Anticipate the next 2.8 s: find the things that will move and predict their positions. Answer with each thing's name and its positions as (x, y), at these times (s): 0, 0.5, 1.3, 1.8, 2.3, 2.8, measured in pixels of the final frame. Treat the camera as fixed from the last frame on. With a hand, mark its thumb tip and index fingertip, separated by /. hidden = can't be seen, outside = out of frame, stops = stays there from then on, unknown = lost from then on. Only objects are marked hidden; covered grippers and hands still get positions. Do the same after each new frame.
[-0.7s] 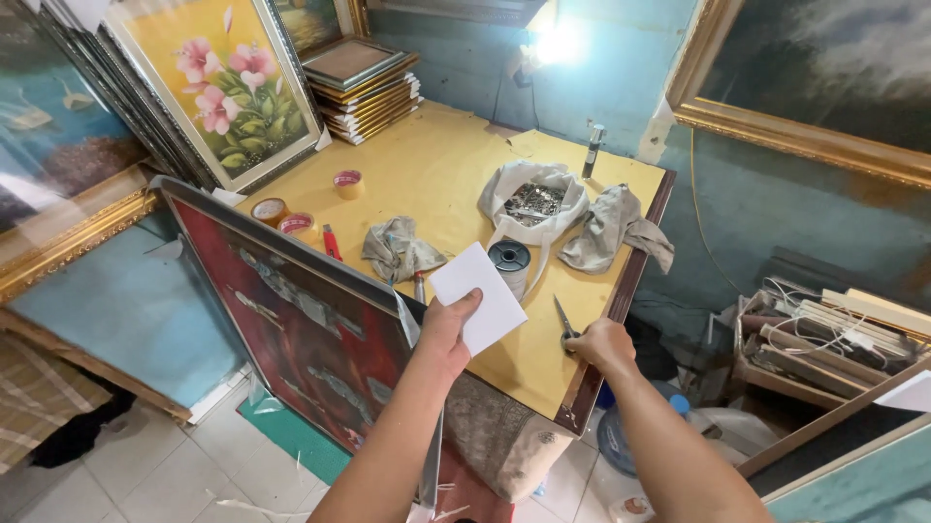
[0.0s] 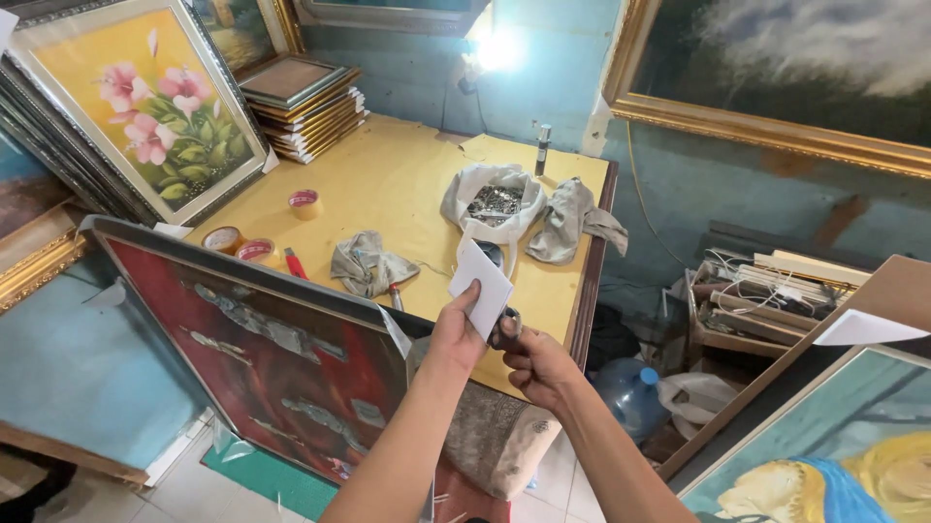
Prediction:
folded white paper: (482, 286) (441, 280) (430, 266) (438, 273) (440, 267) (449, 258)
left hand: (483, 278)/(491, 283) (437, 271)/(443, 267) (431, 258)/(433, 252) (440, 267)/(434, 255) (444, 258)/(431, 245) (449, 256)/(439, 240)
right hand: (499, 317)/(513, 335) (517, 344)/(499, 357) (529, 347)/(494, 367) (530, 324)/(494, 346) (530, 325)/(492, 346) (523, 315)/(511, 339)

